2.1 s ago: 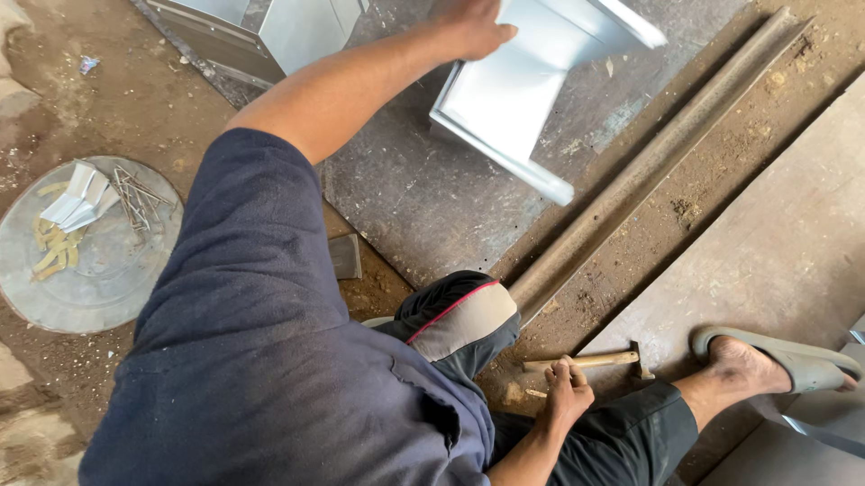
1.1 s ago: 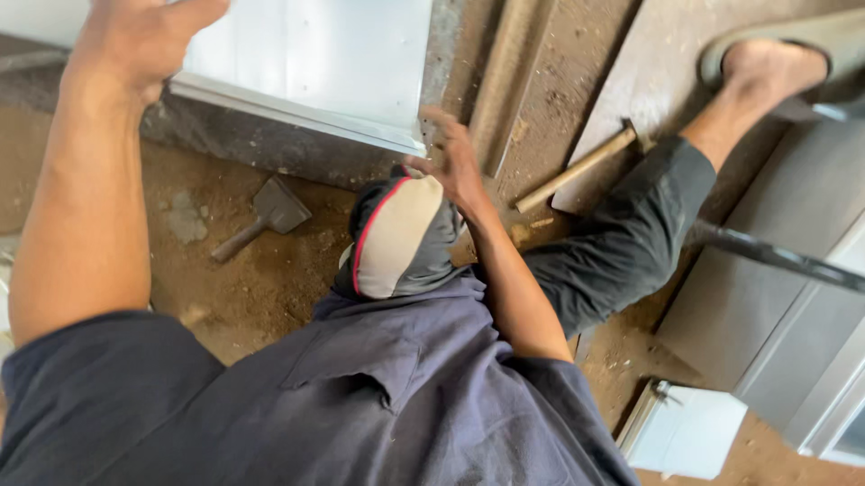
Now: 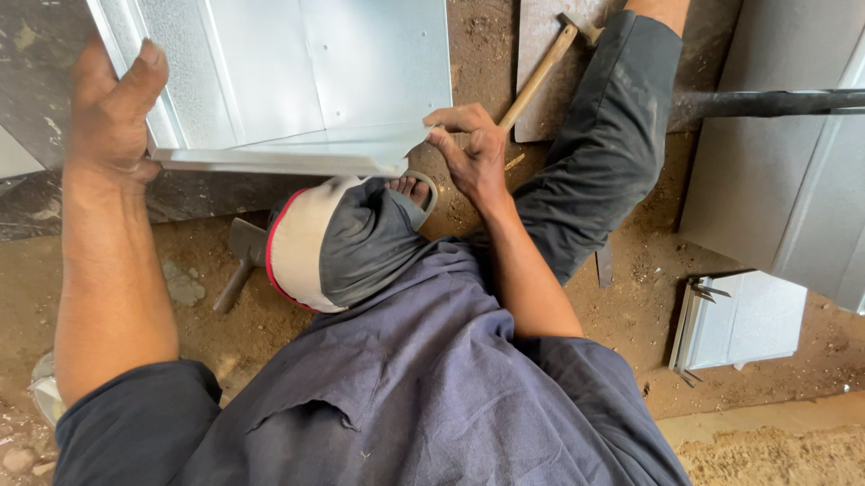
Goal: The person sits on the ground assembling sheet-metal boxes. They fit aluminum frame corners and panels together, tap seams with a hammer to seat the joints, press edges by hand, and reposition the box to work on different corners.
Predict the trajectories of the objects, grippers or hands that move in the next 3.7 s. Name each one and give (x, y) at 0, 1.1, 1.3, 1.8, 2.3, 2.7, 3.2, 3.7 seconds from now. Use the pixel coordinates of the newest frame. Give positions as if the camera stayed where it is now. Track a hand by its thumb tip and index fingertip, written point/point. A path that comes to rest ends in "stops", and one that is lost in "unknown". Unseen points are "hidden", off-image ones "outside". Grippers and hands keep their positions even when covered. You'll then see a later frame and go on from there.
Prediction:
open sheet-metal box: (284, 81) (292, 129) (284, 126) (258, 89) stops
wide flat iron chisel: (246, 254) (246, 254) (246, 254) (246, 254) (257, 247) (347, 222) (464, 188) (613, 96)
right hand: (426, 134)/(430, 121) (454, 103)/(450, 105) (450, 102)/(449, 102) (498, 114)/(493, 116) (468, 185)/(467, 190) (454, 180)/(453, 189) (472, 166)/(466, 183) (602, 99)/(603, 92)

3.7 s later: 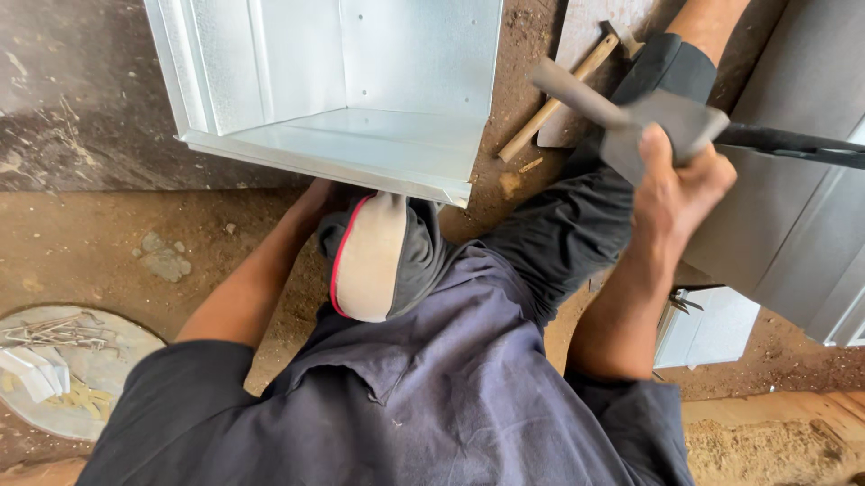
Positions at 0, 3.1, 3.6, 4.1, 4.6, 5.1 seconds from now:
wide flat iron chisel: (646, 127) (419, 38) (426, 31) stops
ribbed sheet-metal panel: hidden hidden hidden hidden (724, 25) (701, 28)
left hand: (378, 187)/(385, 163) (458, 106)/(481, 66) unknown

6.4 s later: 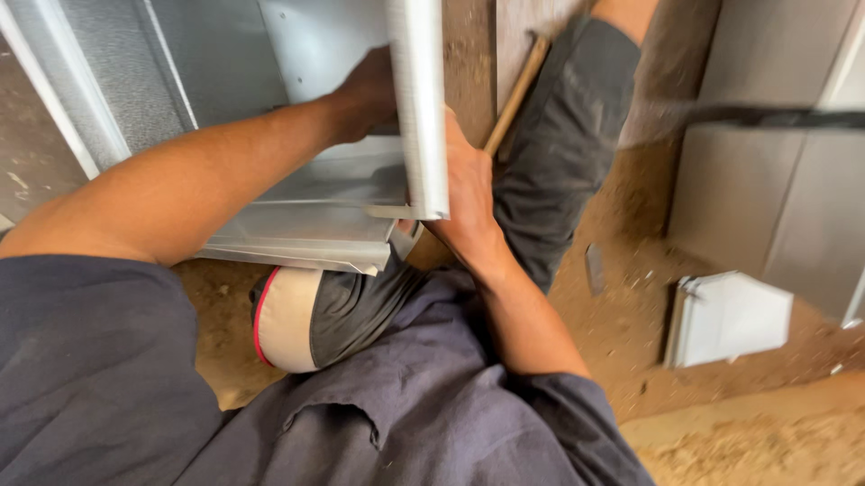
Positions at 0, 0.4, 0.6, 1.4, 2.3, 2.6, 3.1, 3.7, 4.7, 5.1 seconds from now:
ribbed sheet-metal panel: (422, 101) (358, 127) (344, 124) (340, 107) (337, 111) (329, 103) (324, 110) (308, 138) (320, 122) (325, 109)
wooden-handled hammer: (518, 92) (518, 92) (518, 92) (518, 92) (518, 92) (518, 92) (518, 92) (518, 92) (475, 130) (477, 97)
left hand: (420, 77)/(425, 53) (401, 116)/(411, 88) (390, 103)/(396, 73) (391, 77)/(393, 45) (372, 65)/(372, 30) (374, 88)/(373, 54) (366, 94)/(363, 59) (357, 98)/(351, 65) (363, 91)/(354, 57) (369, 78)/(358, 43)
right hand: (414, 165)/(416, 153) (403, 190)/(413, 172) (396, 186)/(405, 170) (394, 186)/(401, 166) (392, 176)/(400, 164) (391, 171)/(396, 168) (392, 170)/(401, 165) (478, 153)/(482, 120) (458, 150)/(456, 186) (461, 120)/(461, 158)

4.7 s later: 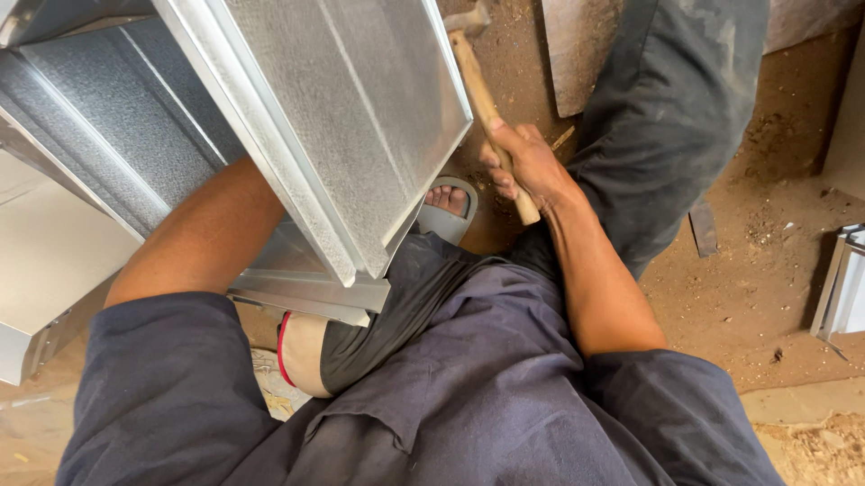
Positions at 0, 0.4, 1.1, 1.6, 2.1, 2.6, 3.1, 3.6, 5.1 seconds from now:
wide flat iron chisel: hidden hidden hidden hidden hidden hidden (425, 12) (426, 15) (311, 327)
ribbed sheet-metal panel: (338, 115) (341, 98) (350, 82) (328, 75) (329, 84) (423, 63) outside outside outside
wooden-handled hammer: (487, 108) (483, 67) (478, 10) (479, 17) (474, 26) (562, 24) (604, 6) outside (543, 61)
left hand: (373, 69)/(360, 28) (376, 52)/(361, 9) (372, 36)/outside (366, 33)/outside (381, 15)/outside (409, 3)/outside outside outside (297, 264)/(282, 259)
right hand: (495, 111)/(500, 154) (493, 73)/(500, 120) (475, 24)/(492, 67) (440, 43)/(469, 65) (436, 47)/(473, 64) (562, 51)/(552, 99) (586, 55)/(575, 76) (638, 21)/(615, 56) (518, 79)/(566, 36)

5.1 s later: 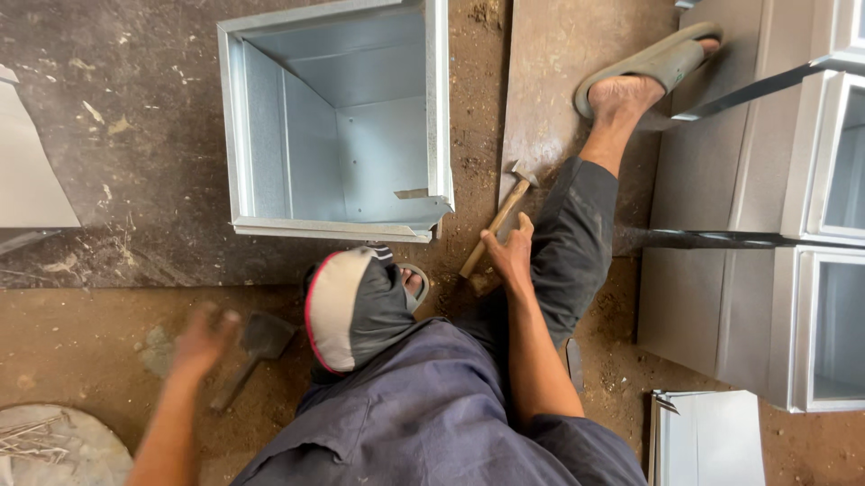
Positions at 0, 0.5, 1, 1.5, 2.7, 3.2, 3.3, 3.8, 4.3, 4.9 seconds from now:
open sheet-metal box: (338, 128) (339, 131) (346, 116) (343, 111) (338, 112) (344, 116) (346, 117) (331, 122) (333, 101) (341, 156)
ribbed sheet-metal panel: (438, 108) (444, 99) (462, 117) (455, 113) (442, 115) (464, 107) (460, 108) (445, 63) (440, 44) (447, 136)
right hand: (481, 224)/(511, 214) (426, 63)/(448, 71) (467, 75)/(463, 16) (455, 80)/outside (437, 86)/(443, 72) (435, 60)/outside (436, 60)/outside (412, 122)/(434, 43) (420, 106)/(433, 40) (428, 175)/(434, 175)

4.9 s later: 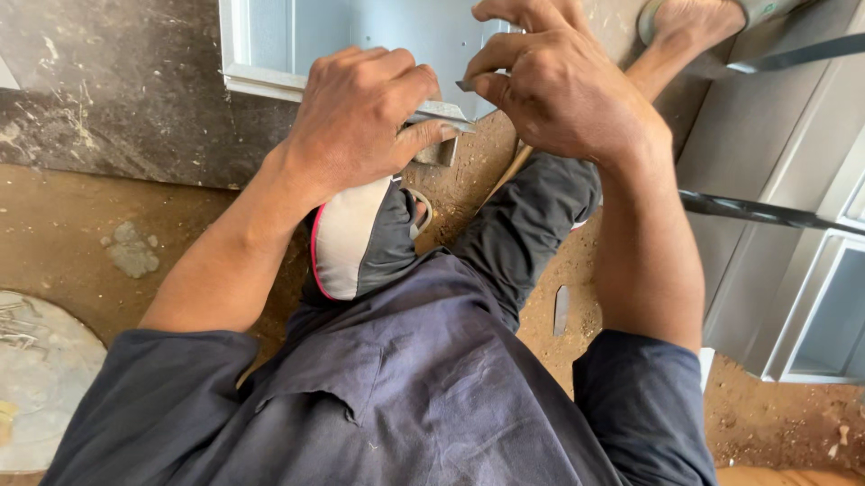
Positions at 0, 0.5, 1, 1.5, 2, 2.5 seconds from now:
left hand: (452, 136)/(424, 97) (452, 123)/(409, 98) (452, 113)/(410, 96) stops
right hand: (480, 88)/(484, 89) (474, 96)/(505, 106) (480, 99)/(522, 111) (478, 97)/(540, 103) (477, 100)/(488, 107) (521, 94)/(574, 53)

